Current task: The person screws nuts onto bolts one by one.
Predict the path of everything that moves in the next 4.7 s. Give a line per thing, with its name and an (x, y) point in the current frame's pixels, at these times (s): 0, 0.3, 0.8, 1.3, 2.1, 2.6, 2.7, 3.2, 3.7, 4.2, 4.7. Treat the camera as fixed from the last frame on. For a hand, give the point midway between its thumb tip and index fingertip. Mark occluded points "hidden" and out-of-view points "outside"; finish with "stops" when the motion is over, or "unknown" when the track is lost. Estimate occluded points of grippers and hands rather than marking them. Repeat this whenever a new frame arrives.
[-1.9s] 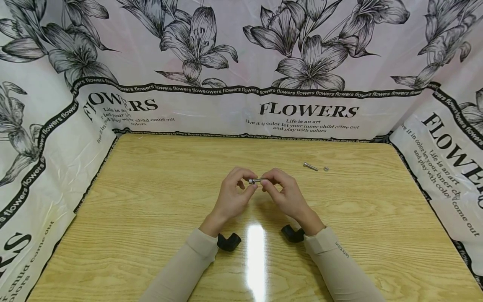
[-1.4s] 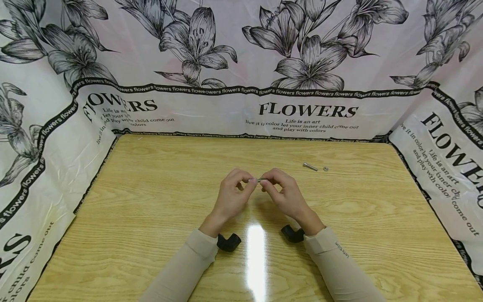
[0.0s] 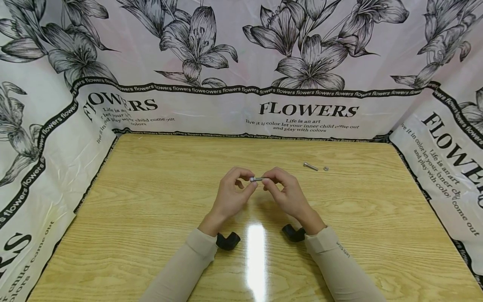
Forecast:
silver bolt: (257, 180) (258, 179) (257, 179) (258, 178) (258, 179) (257, 180) (258, 180) (257, 176) (255, 171) (253, 167) (252, 166)
small silver nut: (254, 180) (254, 179) (253, 179) (253, 178) (252, 179) (253, 180) (252, 180) (252, 176) (250, 170) (249, 167) (247, 166)
left hand: (259, 180) (257, 180) (256, 180) (256, 179) (256, 180) (256, 180) (256, 180) (255, 177) (253, 171) (251, 168) (250, 166)
right hand: (267, 181) (267, 180) (266, 181) (267, 180) (267, 182) (267, 182) (268, 182) (266, 178) (264, 173) (262, 169) (262, 168)

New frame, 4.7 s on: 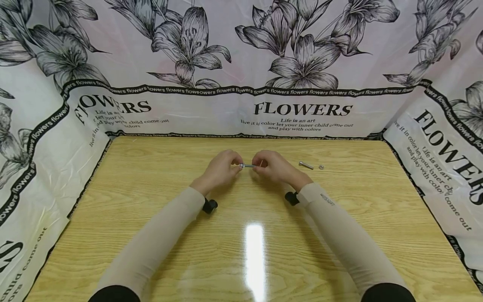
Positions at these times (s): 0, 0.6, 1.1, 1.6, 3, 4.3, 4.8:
left hand: (245, 166) (244, 168) (242, 169) (242, 170) (241, 169) (271, 184) (284, 184)
right hand: (257, 168) (256, 168) (253, 170) (252, 170) (257, 170) (282, 183) (295, 185)

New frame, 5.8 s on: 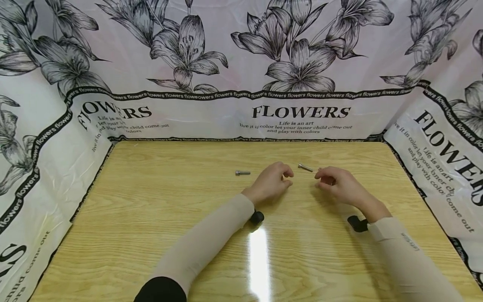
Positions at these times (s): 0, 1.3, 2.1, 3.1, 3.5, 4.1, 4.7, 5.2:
silver bolt: (305, 168) (305, 168) (305, 168) (306, 172) (305, 173) (302, 174) (302, 178) (299, 180)
left hand: (295, 180) (302, 167) (303, 165) (302, 171) (302, 171) (300, 172) (300, 177) (297, 179)
right hand: (318, 181) (325, 170) (323, 169) (323, 173) (325, 174) (325, 174) (326, 175) (322, 177)

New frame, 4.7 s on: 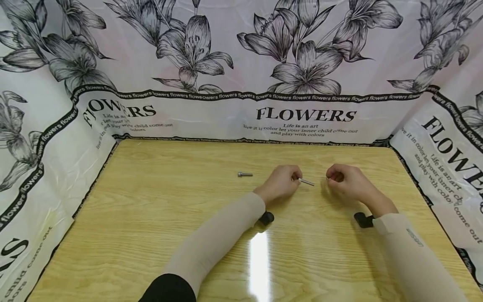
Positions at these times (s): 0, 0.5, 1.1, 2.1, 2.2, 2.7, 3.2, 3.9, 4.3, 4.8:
silver bolt: (306, 181) (303, 184) (294, 186) (276, 184) (275, 184) (268, 183) (262, 181) (254, 179) (250, 177) (248, 176)
small silver nut: (328, 178) (325, 181) (315, 183) (289, 183) (287, 183) (279, 183) (271, 181) (262, 179) (259, 176) (257, 176)
left hand: (304, 180) (300, 182) (291, 185) (275, 184) (273, 184) (266, 183) (261, 181) (253, 179) (250, 177) (247, 176)
right hand: (330, 179) (325, 181) (317, 183) (292, 183) (290, 184) (282, 185) (275, 182) (265, 180) (263, 178) (260, 178)

